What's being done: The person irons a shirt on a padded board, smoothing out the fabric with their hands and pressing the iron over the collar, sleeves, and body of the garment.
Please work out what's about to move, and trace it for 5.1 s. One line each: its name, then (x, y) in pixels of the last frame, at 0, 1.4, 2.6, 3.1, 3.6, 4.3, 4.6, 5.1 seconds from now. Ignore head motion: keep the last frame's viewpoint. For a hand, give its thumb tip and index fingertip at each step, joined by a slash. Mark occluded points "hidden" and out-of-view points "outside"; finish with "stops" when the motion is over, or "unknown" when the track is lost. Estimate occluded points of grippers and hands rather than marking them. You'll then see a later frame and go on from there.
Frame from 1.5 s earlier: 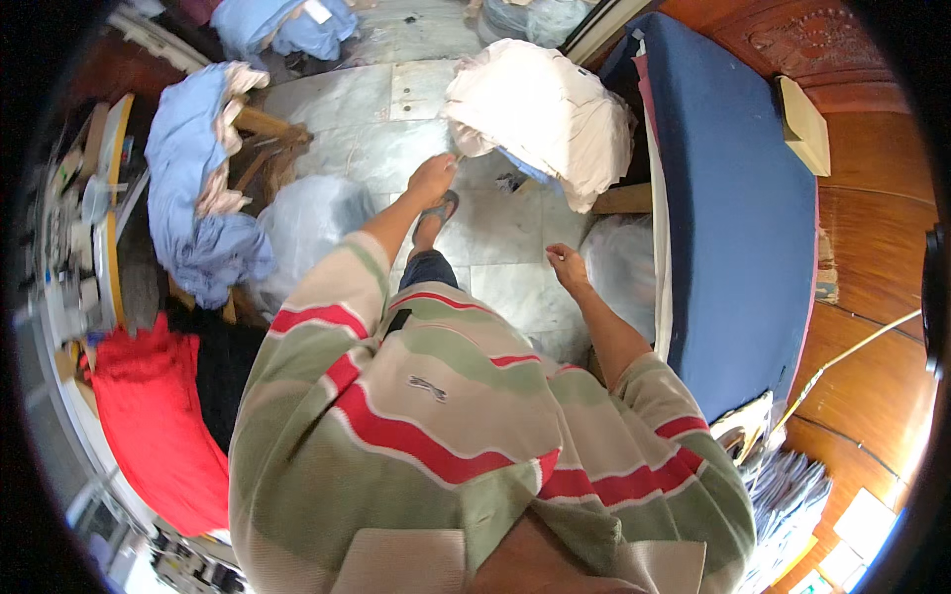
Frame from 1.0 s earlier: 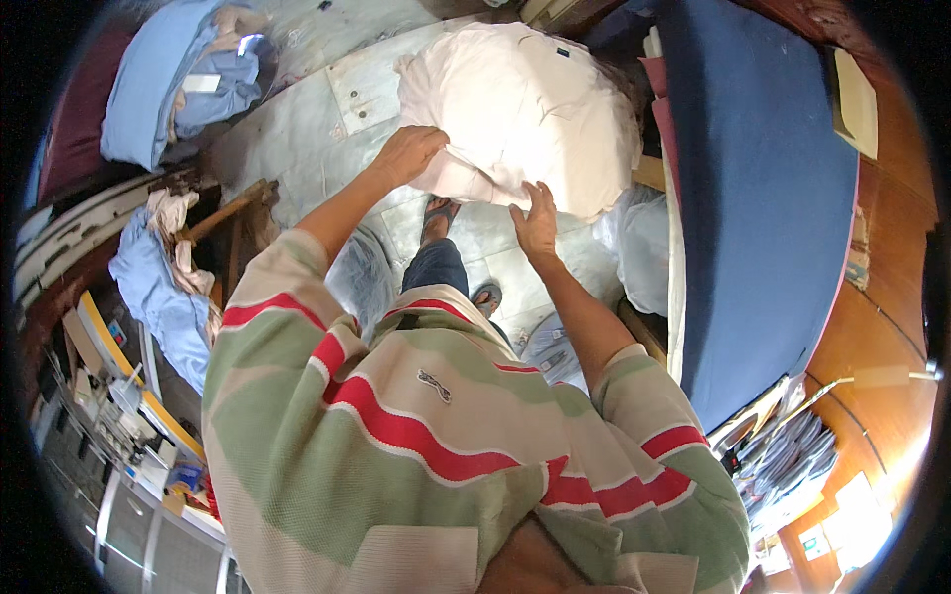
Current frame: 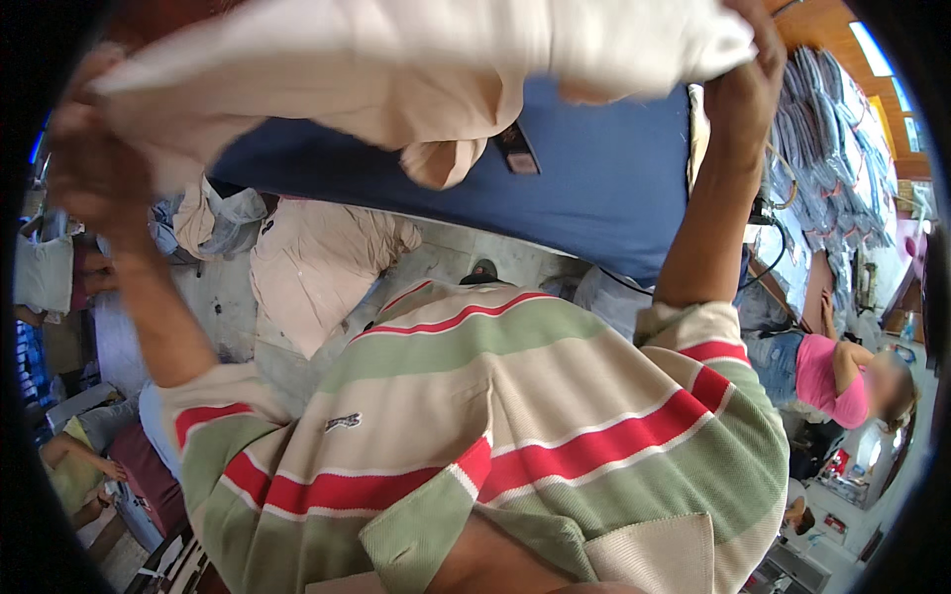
cream buttoned shirt: (409, 74) (477, 112) (533, 105) (642, 64) (528, 62) (460, 76) (463, 47) (470, 102)
right hand: (690, 15)/outside (632, 120)/(635, 97) (805, 106)/(809, 75) unknown

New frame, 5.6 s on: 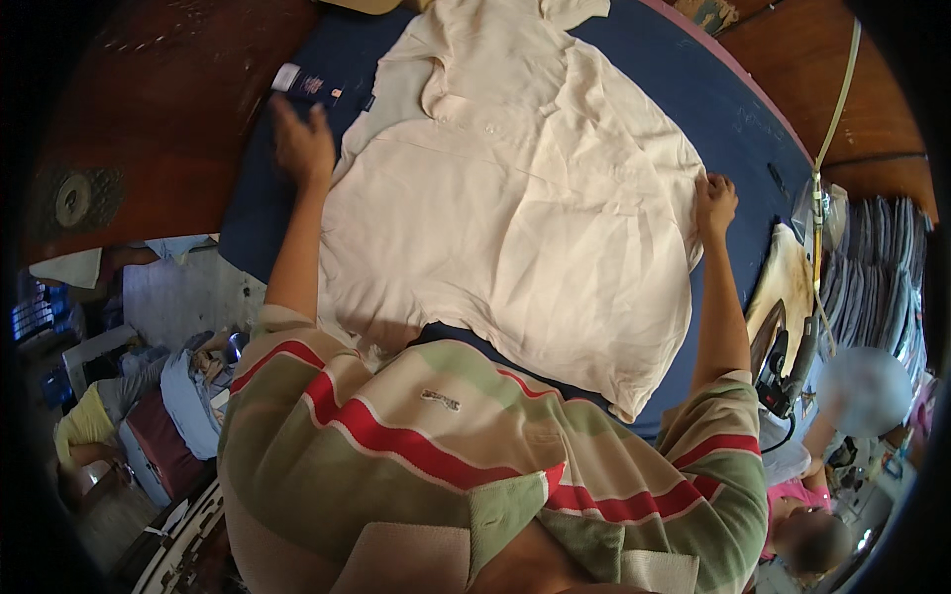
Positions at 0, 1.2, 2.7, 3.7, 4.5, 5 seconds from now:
cream buttoned shirt: (513, 208) (598, 200) (527, 255) (566, 248) (564, 223) (553, 210)
left hand: (317, 102)/(284, 92) (248, 124)/(280, 121) (354, 260)/(326, 237) (367, 219)/(347, 182) (558, 47)/(576, 49) (422, 68)/(411, 42)
right hand: (695, 174)/(710, 172) (802, 269)/(800, 256) (673, 351)/(677, 345) (705, 340)/(715, 334) (739, 171)/(749, 167) (716, 190)/(731, 170)

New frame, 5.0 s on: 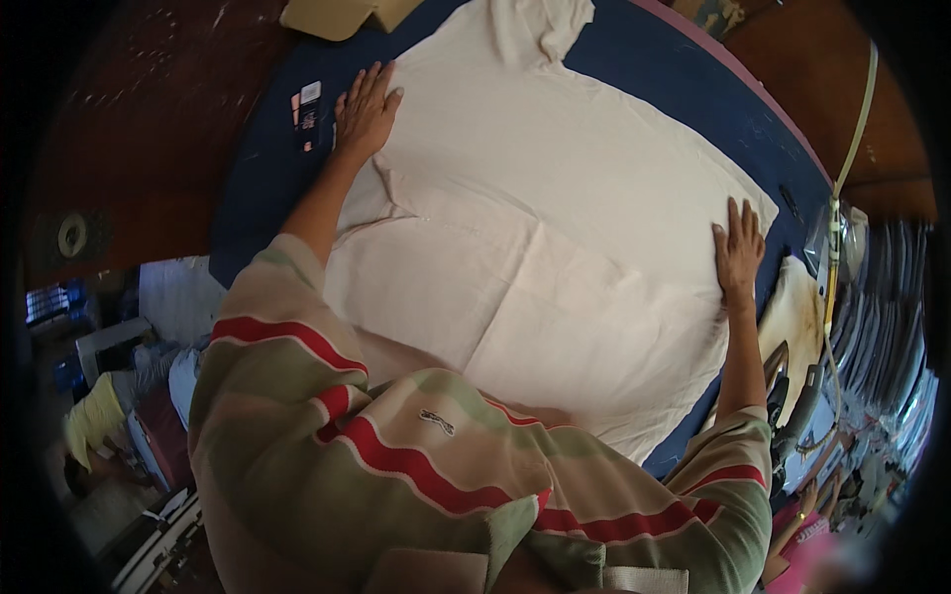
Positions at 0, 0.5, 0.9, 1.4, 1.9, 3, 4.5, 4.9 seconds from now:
cream buttoned shirt: (535, 238) (534, 246) (548, 235) (527, 247) (486, 260) (490, 263) stops
steam iron: (785, 398) (768, 395) (777, 397) (659, 224) (407, 105) (400, 135) (422, 120) (447, 171)
left hand: (403, 86)/(394, 59) (385, 136)/(385, 110) (422, 68)/(410, 56) (426, 130)/(422, 108) (376, 152)/(373, 144) (351, 111)/(351, 107) (348, 118)/(344, 116) (346, 119)/(343, 116)
right hand: (724, 219)/(742, 197) (797, 360)/(830, 353) (800, 379)/(805, 382) (672, 186)/(687, 156) (394, 75)/(406, 48) (377, 111)/(405, 84) (396, 98)/(415, 66) (425, 168)/(442, 134)

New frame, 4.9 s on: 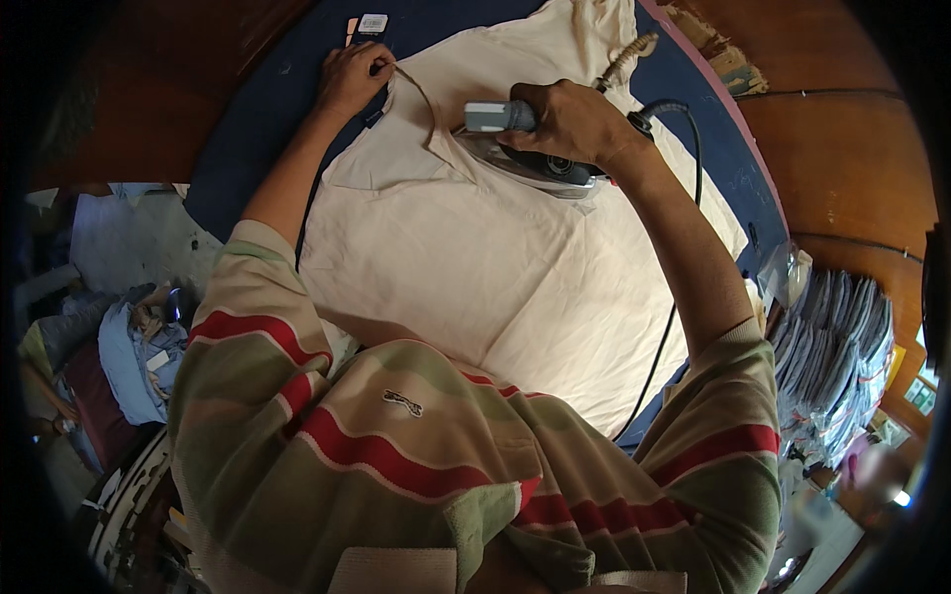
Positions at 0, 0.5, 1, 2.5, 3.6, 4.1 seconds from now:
cream buttoned shirt: (513, 245) (538, 231) (561, 215) (539, 229) stops
steam iron: (532, 154) (600, 208) (666, 161) (636, 185) (633, 225) (583, 191)
left hand: (391, 66)/(388, 61) (380, 68)/(376, 62) (595, 79)/(615, 72) (444, 54)/(424, 58) (439, 44)/(428, 42) (434, 43)/(422, 26)
right hand: (508, 145)/(524, 116) (593, 204)/(599, 173) (671, 127)/(680, 122) (639, 152)/(654, 143) (636, 233)/(648, 212) (576, 185)/(593, 162)

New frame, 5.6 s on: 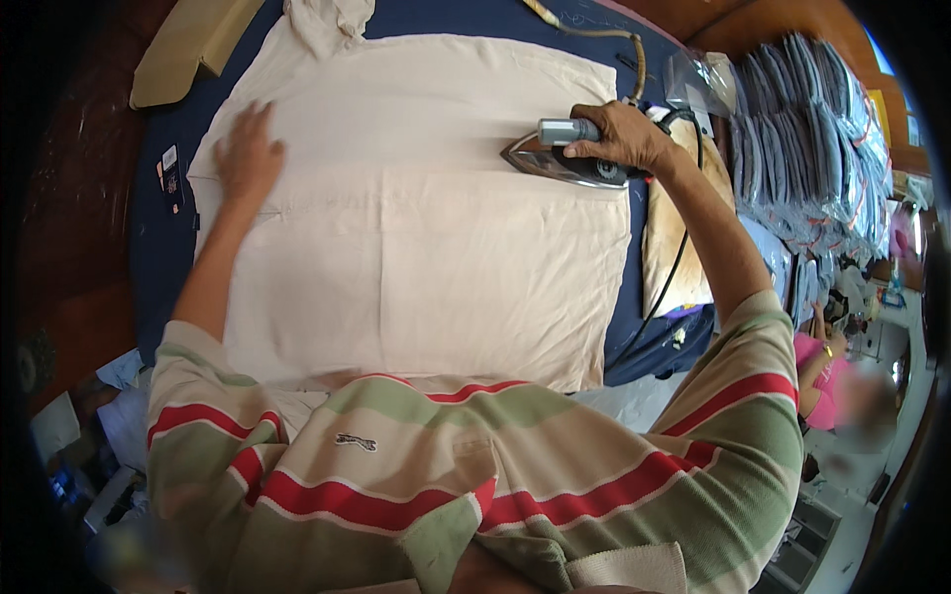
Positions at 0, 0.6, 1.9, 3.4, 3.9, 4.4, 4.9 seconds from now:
cream buttoned shirt: (416, 208) (426, 190) (400, 196) (438, 195) (435, 213) (434, 214) (438, 205)
steam iron: (572, 154) (552, 74) (426, 78) (603, 87) (603, 139) (528, 151) (593, 105)
left hand: (279, 140)/(273, 104) (348, 48)/(346, 39) (314, 41)/(303, 19) (379, 70)/(369, 39) stops
right hand: (562, 149)/(576, 123) (531, 32)/(547, 25) (393, 56)/(412, 43) (591, 43)/(607, 39) (598, 116)/(611, 104) (512, 145)/(522, 121) (588, 77)/(601, 64)

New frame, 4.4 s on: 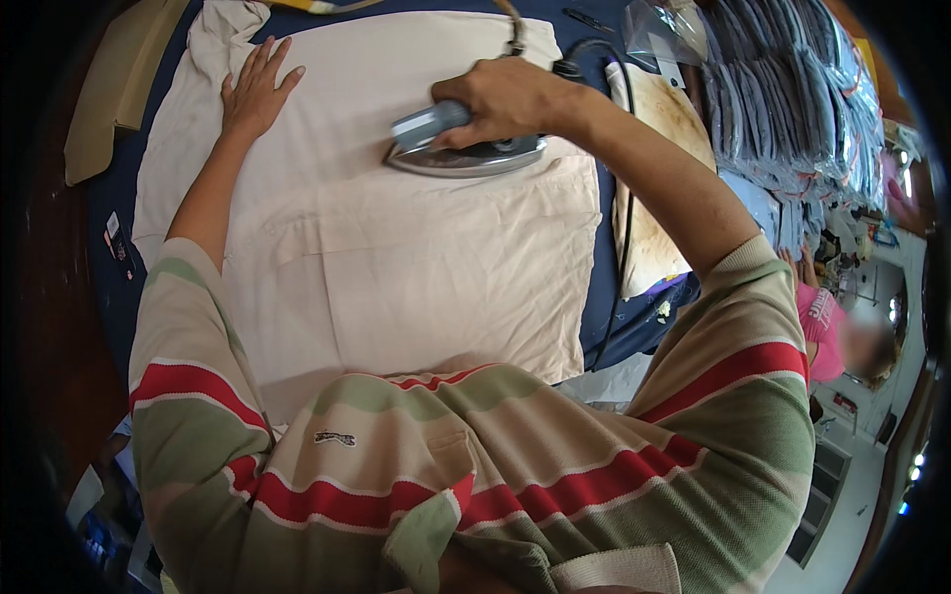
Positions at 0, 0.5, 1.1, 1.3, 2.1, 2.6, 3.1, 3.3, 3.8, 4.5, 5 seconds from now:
cream buttoned shirt: (386, 215) (389, 205) (350, 210) (339, 211) (358, 205) (391, 265) (396, 234) (388, 249) (381, 256) (370, 255) (358, 257)
steam iron: (464, 146) (542, 74) (674, 160) (679, 163) stops
left hand: (300, 72)/(285, 40) (299, 74)/(286, 39) (184, 340)/(162, 342) (187, 349)/(178, 352) (177, 367)/(178, 362) (223, 391)/(199, 390) (220, 130)/(212, 128) (206, 134)/(195, 132) (205, 136)/(186, 130) (196, 145)/(189, 138) (203, 148)/(194, 136)
right hand: (445, 141)/(457, 108) (532, 42)/(549, 25) (672, 114)/(690, 93) (689, 127)/(708, 108) (595, 268)/(605, 259) (584, 352)/(608, 343) (270, 98)/(288, 84) (285, 67)/(287, 64) (246, 67)/(249, 43) (230, 52)/(244, 27) (196, 37)/(209, 57)

